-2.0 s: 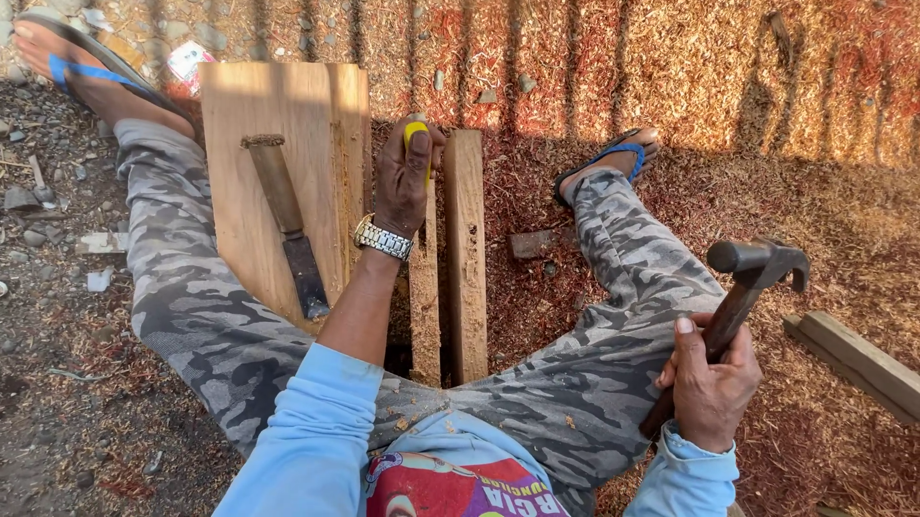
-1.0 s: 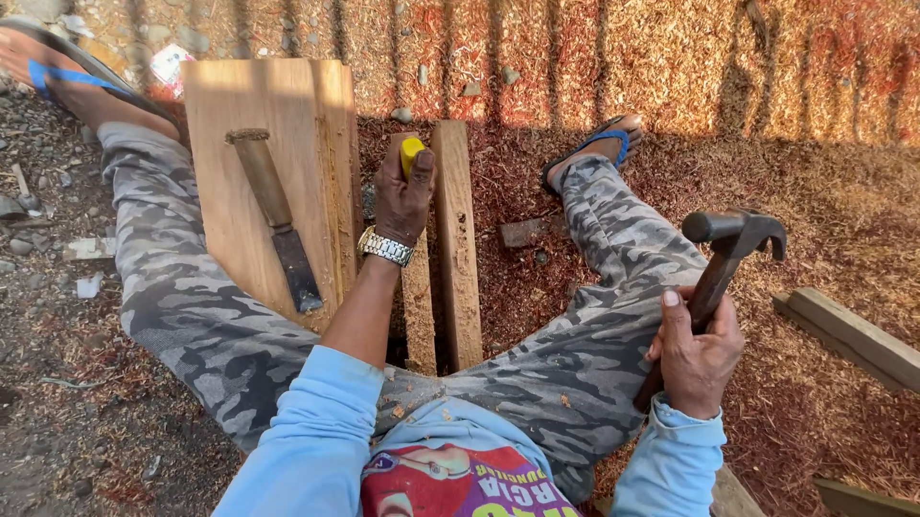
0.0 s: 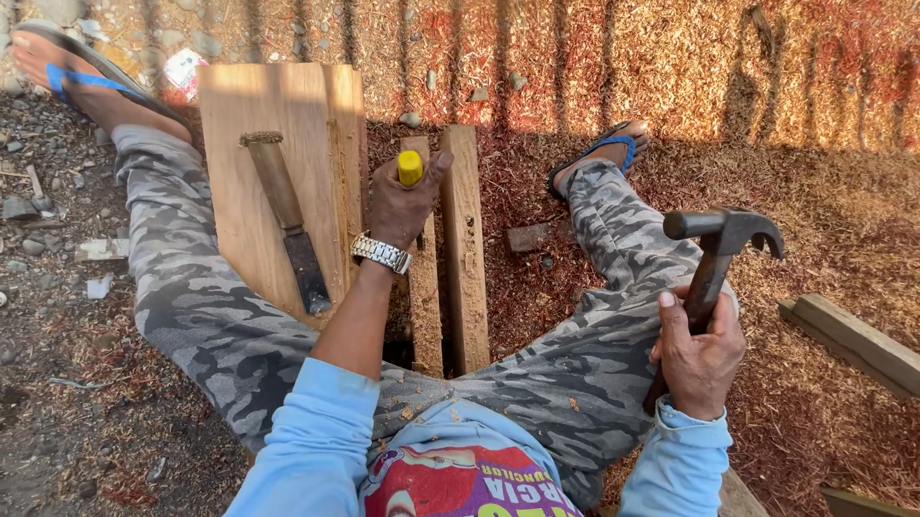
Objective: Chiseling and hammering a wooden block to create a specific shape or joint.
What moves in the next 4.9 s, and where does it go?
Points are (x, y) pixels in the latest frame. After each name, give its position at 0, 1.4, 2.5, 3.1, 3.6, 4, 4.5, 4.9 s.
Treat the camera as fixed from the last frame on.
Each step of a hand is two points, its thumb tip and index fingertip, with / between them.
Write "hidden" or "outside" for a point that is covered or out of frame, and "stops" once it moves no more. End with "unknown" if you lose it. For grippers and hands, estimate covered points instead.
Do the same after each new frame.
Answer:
yellow-handled chisel: (410, 169) (404, 140) (408, 165) (412, 151) (420, 147) (405, 145) stops
claw hammer with wooden handle: (706, 283) (698, 289) (673, 286) (666, 287) (665, 286) (662, 283) (648, 289) (645, 284)
left hand: (447, 155)/(430, 182) (421, 137)/(429, 146) (425, 159)/(433, 148) (428, 150)/(429, 132) (437, 142)/(440, 147) (424, 139)/(432, 144) (422, 129)/(435, 131) (417, 150)/(429, 153)
right hand: (666, 295)/(675, 296) (662, 298)/(671, 300) (644, 301)/(662, 310) (638, 303)/(663, 304) (638, 304)/(666, 305) (633, 302)/(661, 303) (622, 310)/(652, 303) (622, 304)/(651, 301)

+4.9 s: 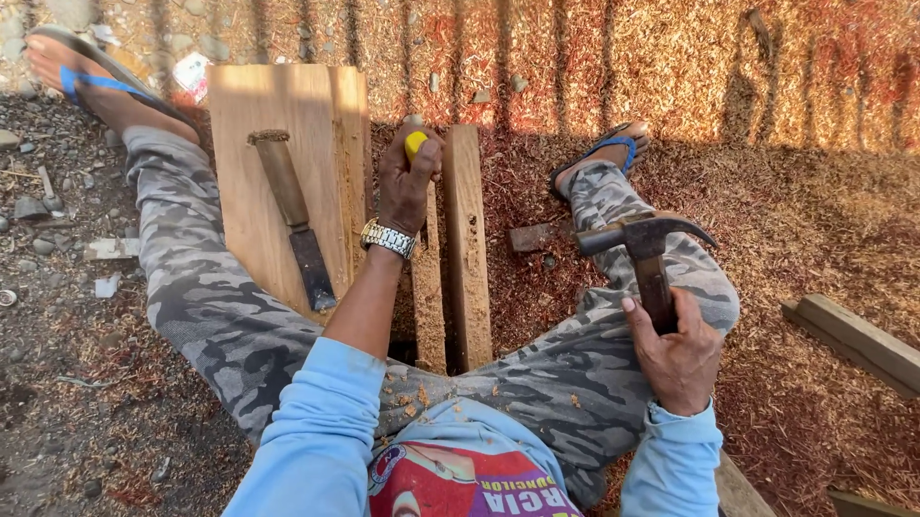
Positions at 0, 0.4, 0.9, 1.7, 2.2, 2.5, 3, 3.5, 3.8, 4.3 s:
yellow-handled chisel: (415, 146) (418, 86) (415, 126) (375, 165) (413, 206) (430, 224) (427, 228) (450, 249) (438, 230) hidden
claw hammer with wooden handle: (651, 281) (660, 278) (657, 274) (658, 282) (653, 307) (609, 333) (599, 337) (570, 318) (517, 307) (485, 311)
left hand: (428, 144)/(439, 149) (430, 86)/(441, 109) (424, 131)/(437, 131) (408, 145)/(396, 163) (457, 205)/(436, 212) (475, 231)/(450, 237) (470, 230)/(448, 240) (486, 249)/(462, 256) (478, 242)/(463, 244) (479, 258)/(472, 249)
right hand: (628, 301)/(657, 298) (637, 297)/(666, 294) (634, 293)/(666, 291) (634, 299)/(663, 297) (626, 325)/(656, 322) (583, 359)/(608, 343) (571, 364)/(595, 346) (545, 365)/(577, 320) (506, 353)/(535, 294) (488, 352)/(507, 296)

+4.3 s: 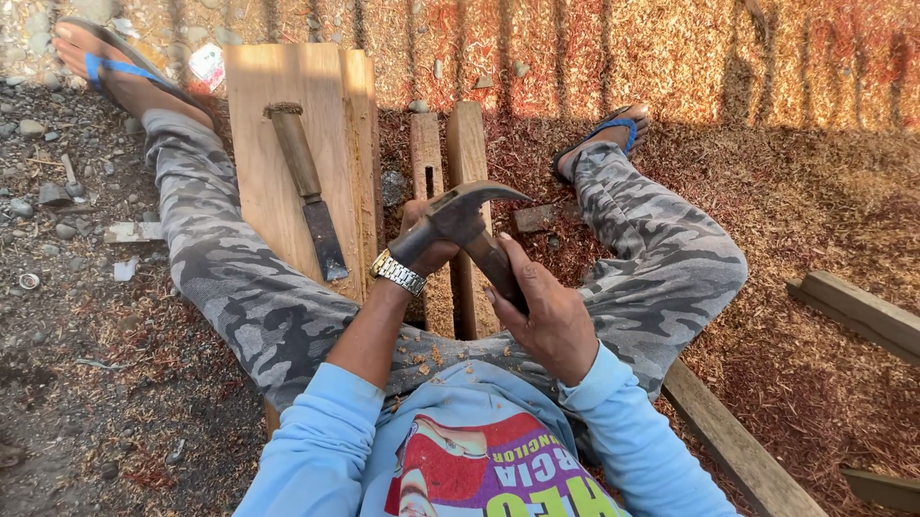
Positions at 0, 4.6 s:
claw hammer with wooden handle: (486, 251) (582, 263)
left hand: (479, 219)/(472, 210) (492, 201)/(477, 215)
right hand: (491, 294)/(506, 231) (556, 298)/(582, 262)

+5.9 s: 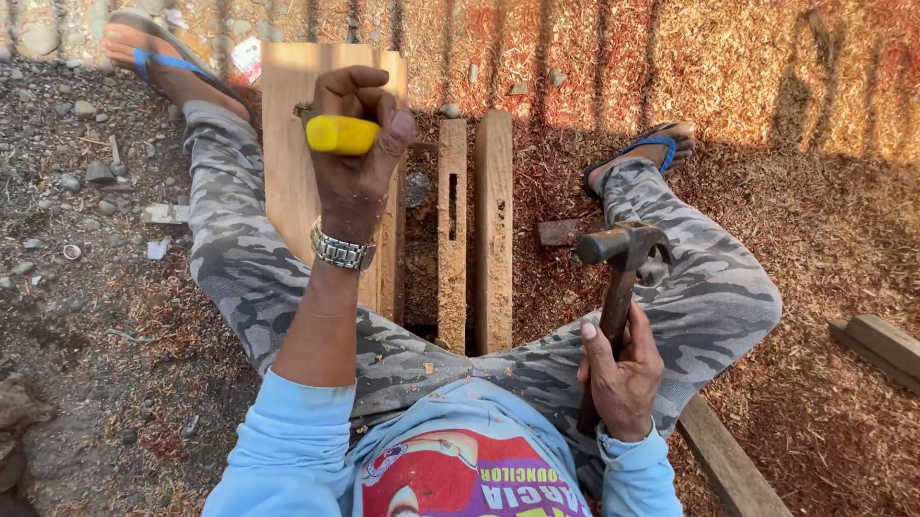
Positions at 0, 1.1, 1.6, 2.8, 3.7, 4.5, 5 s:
yellow-handled chisel: (342, 136) (441, 227) hidden hidden hidden (453, 215) (473, 188)
claw hammer with wooden handle: (618, 302) (545, 246) (464, 238) (466, 247) (487, 242) (557, 228) (571, 230)
left hand: (415, 119)/(384, 87) (481, 224)/(460, 232) (474, 236)/(463, 224) (479, 232)/(469, 240) (485, 230)/(477, 224) (485, 187)/(472, 203) (506, 208)/(492, 202)
right hand: (590, 324)/(614, 287) (533, 293)/(564, 225) (511, 296)/(489, 211) (508, 296)/(495, 225) (518, 289)/(511, 223) (552, 267)/(576, 213) (557, 273)/(577, 255)

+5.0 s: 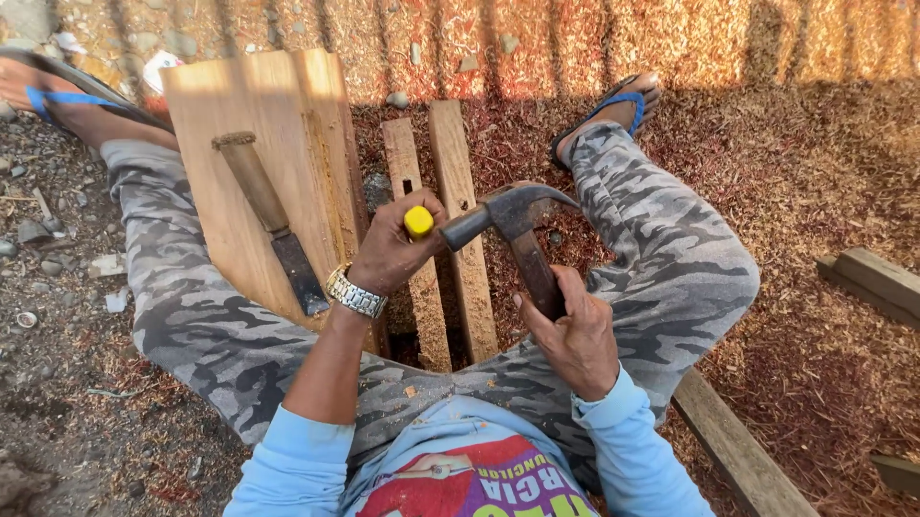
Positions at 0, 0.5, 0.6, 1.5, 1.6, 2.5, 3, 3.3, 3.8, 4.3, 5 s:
yellow-handled chisel: (418, 223) (442, 207) (439, 210) hidden hidden (425, 225) (446, 264) (457, 285) (435, 230) (411, 208) (369, 170)
claw hammer with wooden handle: (528, 251) (559, 272) (554, 271) (466, 276) (457, 272) (493, 278) (463, 268) (490, 266) (518, 268) (455, 284) (648, 272)
left hand: (457, 238)/(441, 232) (483, 223)/(456, 212) (482, 221)/(457, 217) (457, 241)/(453, 228) (460, 246)/(452, 240) (469, 247)/(447, 237) (460, 235)/(452, 225) (479, 278)/(471, 267) (471, 238)/(452, 238) (460, 243)/(447, 248) (400, 167)/(401, 157)
right hand: (519, 299)/(538, 276) (537, 313)/(565, 270) (536, 314)/(564, 272) (489, 320)/(492, 258) (488, 318)/(487, 253) (498, 317)/(511, 258) (488, 314)/(488, 253) (501, 309)/(509, 249) (521, 310)/(538, 250) (494, 329)/(488, 261) (611, 306)/(652, 260)

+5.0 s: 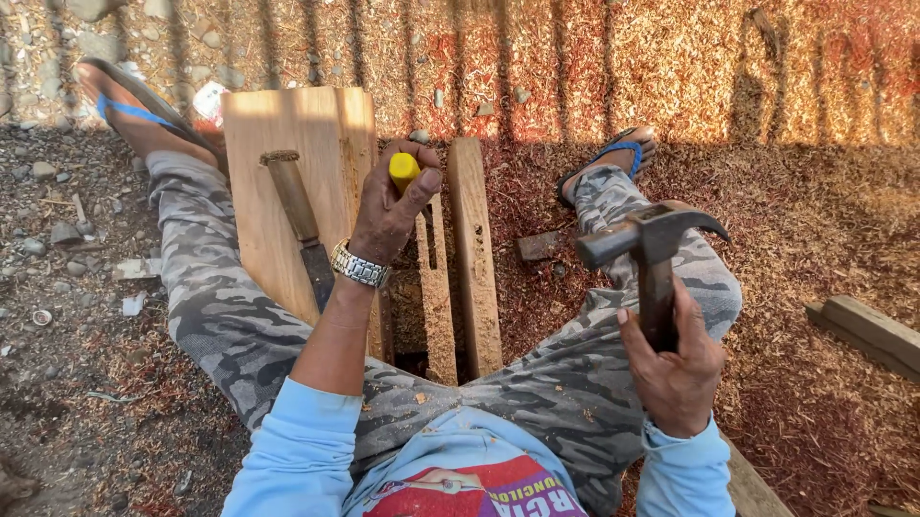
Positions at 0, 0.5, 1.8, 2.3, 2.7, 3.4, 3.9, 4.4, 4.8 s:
yellow-handled chisel: (404, 172) (424, 164) (404, 179) (414, 158) (508, 256) (715, 288) (710, 304) (738, 301) (733, 309)
claw hammer with wooden handle: (655, 280) (687, 292) (658, 289) (670, 293) (558, 270) (736, 332) (741, 338) (767, 331) (756, 342)
left hand: (434, 170)/(433, 164) (429, 162)/(440, 157) (413, 181)/(424, 186) (425, 174)/(438, 181) (455, 217)/(509, 222) (178, 256)/(173, 255) (394, 322)/(388, 301) (540, 451)/(559, 438) (471, 337)/(495, 311)
right hand: (620, 311)/(660, 268) (649, 315)/(684, 284) (631, 315)/(664, 293) (640, 322)/(672, 300) (528, 304)/(540, 276) (682, 344)/(702, 342) (687, 353)/(718, 350) (706, 346)/(735, 345) (707, 353)/(729, 350)

